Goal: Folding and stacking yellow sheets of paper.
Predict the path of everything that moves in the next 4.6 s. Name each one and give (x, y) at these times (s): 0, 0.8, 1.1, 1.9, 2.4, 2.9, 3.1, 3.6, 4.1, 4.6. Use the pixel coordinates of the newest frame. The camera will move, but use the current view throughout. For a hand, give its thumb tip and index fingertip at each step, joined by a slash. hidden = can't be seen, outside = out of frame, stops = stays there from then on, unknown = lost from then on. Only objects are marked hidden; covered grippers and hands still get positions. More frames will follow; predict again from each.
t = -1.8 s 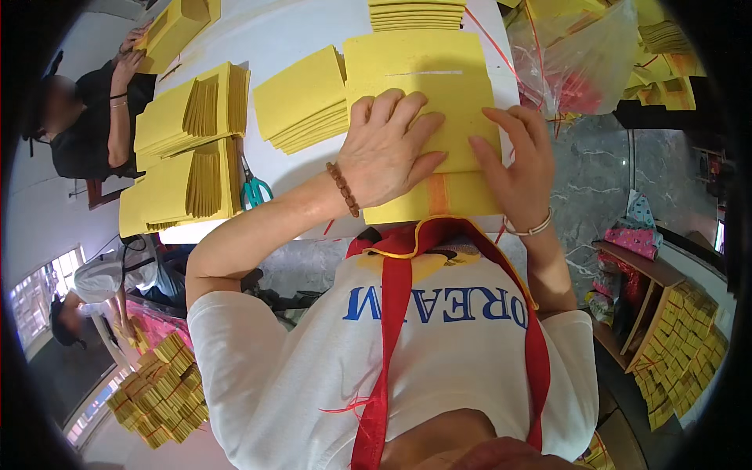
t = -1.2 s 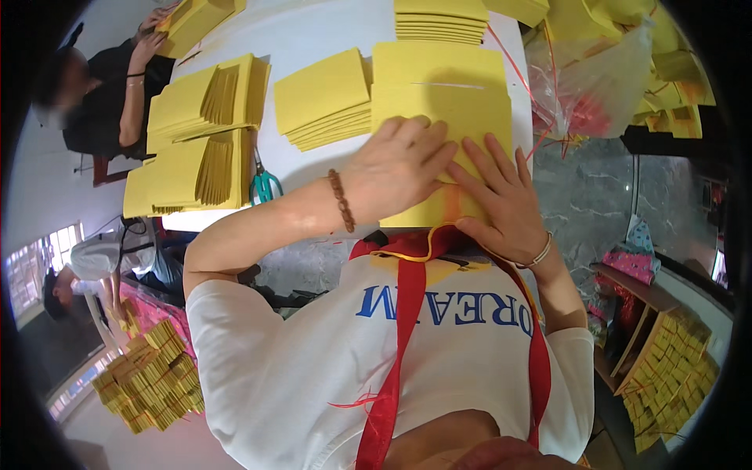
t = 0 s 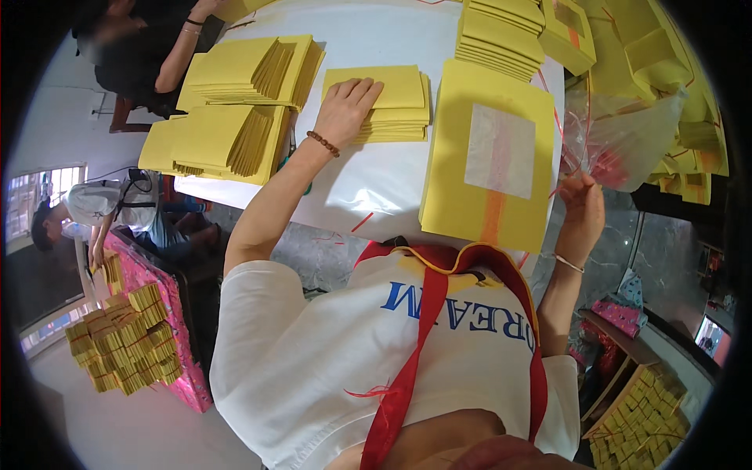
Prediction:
folded yellow paper: (374, 88) (388, 92) (388, 96) hidden hidden hidden hidden hidden hidden hidden
stack of folded yellow papers: (381, 108) (383, 107) (379, 111) (369, 108) (356, 149) (356, 161) (352, 167) (370, 161) (369, 161) (367, 154)
left hand: (366, 106)/(378, 85) (366, 103)/(333, 60) (376, 108)/(353, 97) (358, 114)/(357, 100) (335, 176)/(332, 130) (337, 184)/(326, 118) (337, 183)/(332, 123) (344, 188)/(345, 122) (345, 180)/(339, 108) (346, 170)/(344, 106)
right hand: (594, 189)/(581, 173) (340, 224)/(336, 183) (373, 136)/(398, 112) (387, 149)/(409, 126) (433, 159)/(431, 133) (426, 169)/(420, 138) (405, 200)/(421, 153) (371, 224)/(413, 165) (383, 197)/(413, 170) (371, 195)/(406, 152)

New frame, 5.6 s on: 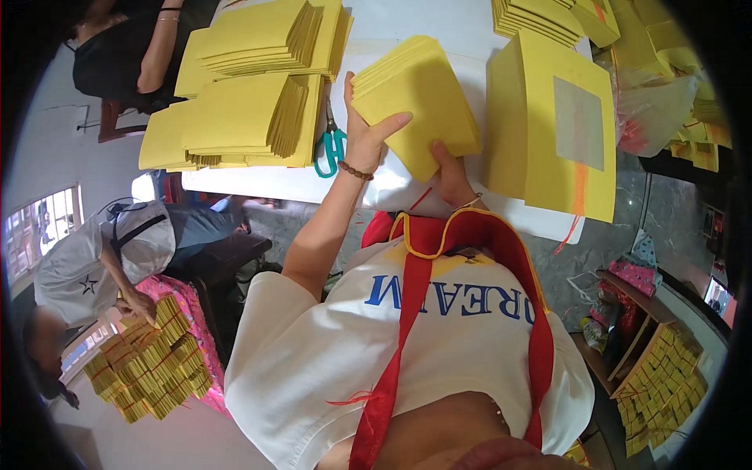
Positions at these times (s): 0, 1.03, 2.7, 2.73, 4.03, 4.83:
stack of folded yellow papers: (415, 106) (429, 129) (421, 101) (421, 105) (420, 115) (422, 100)
left hand: (408, 122)/(356, 74) (416, 169)/(388, 91) (352, 94)/(332, 68) (357, 106)/(339, 70) (349, 74)/(369, 73) (391, 99)/(367, 82)
right hand: (435, 142)/(433, 122) (417, 167)/(452, 117) (435, 145)/(448, 117) (434, 150)/(452, 118) (454, 127)/(432, 125) (447, 124)/(444, 108)

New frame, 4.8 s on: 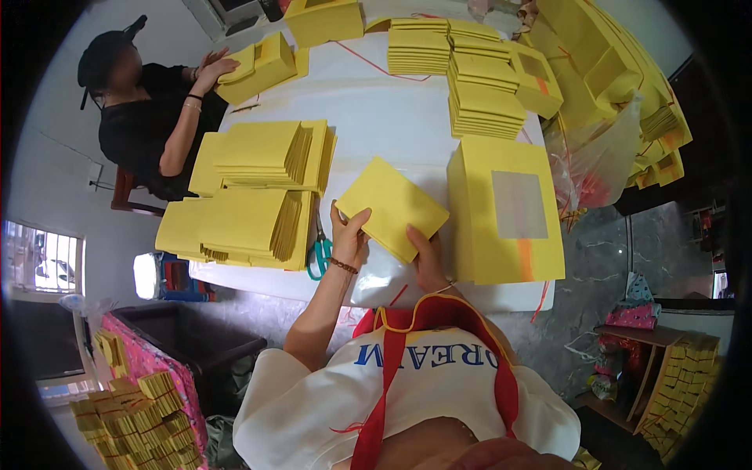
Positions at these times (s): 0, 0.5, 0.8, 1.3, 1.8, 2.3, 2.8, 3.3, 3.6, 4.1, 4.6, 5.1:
stack of folded yellow papers: (392, 208) (385, 106) (412, 80) stops
left hand: (368, 209)/(348, 194) (366, 105)/(349, 110) (399, 82)/(378, 99) (405, 79)/(377, 102) (403, 67)/(373, 98) (377, 87)/(361, 98) (412, 91)/(415, 68) (409, 87)/(411, 67) (409, 85)/(412, 70) (412, 89)/(417, 70) stops
right hand: (413, 226)/(412, 212) (438, 313)/(430, 297) (492, 311)/(486, 307) (501, 300)/(497, 299) (502, 297)/(497, 299) (517, 297)/(515, 299) (522, 278)/(540, 273) (513, 283)/(529, 279) stops

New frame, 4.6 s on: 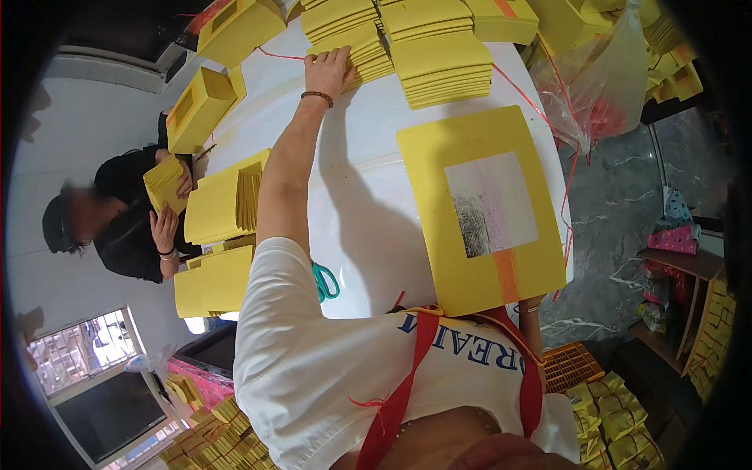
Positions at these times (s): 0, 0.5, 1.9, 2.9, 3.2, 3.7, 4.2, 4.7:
left hand: (352, 69)/(348, 47) (354, 71)/(350, 44) (485, 301)/(493, 277) (477, 278)/(476, 277) (478, 277)/(476, 273) (478, 277)/(473, 273) (480, 288)/(477, 276) (477, 299)/(478, 278)
right hand: (527, 251)/(543, 244) (527, 255)/(542, 246) (551, 225)/(530, 226) (555, 245)/(528, 221) (550, 247)/(527, 218) (529, 255)/(522, 217) (526, 261)/(526, 208) (528, 249)/(519, 230)

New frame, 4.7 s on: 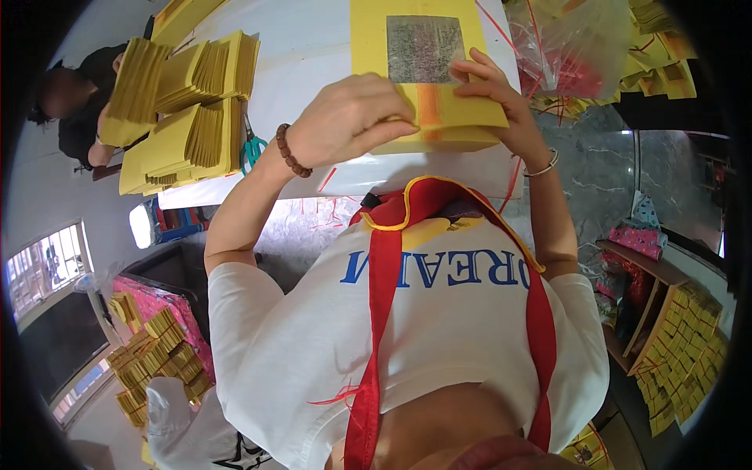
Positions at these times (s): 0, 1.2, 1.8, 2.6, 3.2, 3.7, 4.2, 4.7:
yellow paper with silver foil patch: (425, 56) (439, 69) (424, 63) (432, 66) (429, 68) (423, 65) (316, 46) (325, 54)
left hand: (402, 135)/(405, 113) (381, 94)/(378, 88) (380, 73)/(364, 37) (435, 84)/(452, 46) (438, 106)/(450, 59) (432, 106)/(453, 69) (317, 59)/(324, 37) (341, 71)/(335, 53)
right hand: (468, 116)/(457, 86) (481, 102)/(476, 77) (480, 82)/(483, 68) (477, 87)/(480, 73) (450, 153)/(446, 116) (517, 114)/(499, 84) (505, 114)/(497, 90) (501, 121)/(495, 95)

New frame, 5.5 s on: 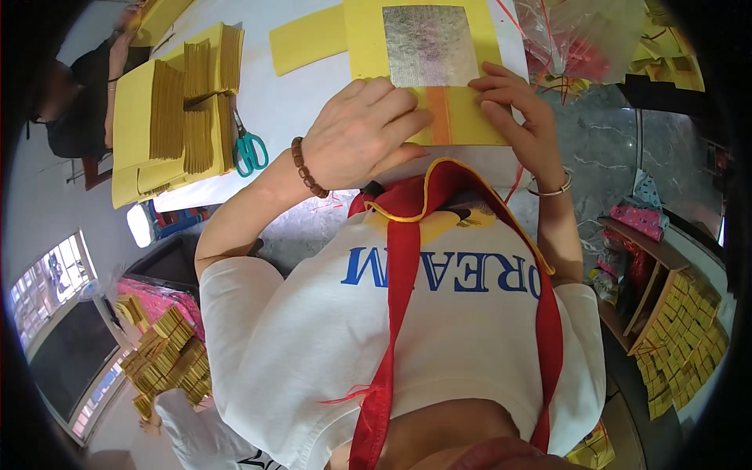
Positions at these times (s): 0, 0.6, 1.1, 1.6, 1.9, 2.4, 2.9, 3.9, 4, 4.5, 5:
yellow paper with silver foil patch: (428, 54) (427, 52) (428, 51) (428, 51) (428, 53) (428, 46) (435, 89) (423, 57) stops
left hand: (418, 152)/(426, 122) (413, 125)/(411, 119) (416, 132)/(429, 116) (419, 146)/(440, 97) (417, 132)/(439, 93) (374, 105)/(394, 67) (368, 131)/(394, 111) (376, 42)/(376, 49) (368, 40)/(362, 41) (441, 86)/(451, 40) (434, 95)/(444, 46)
right hand: (484, 108)/(479, 98) (488, 123)/(480, 103) (482, 120)/(474, 103) (483, 114)/(474, 100) (485, 125)/(475, 96) (487, 105)/(479, 84) (491, 132)/(483, 114) (481, 66)/(482, 46) (481, 67)/(483, 47) (478, 68)/(481, 47) (459, 137)/(451, 109)

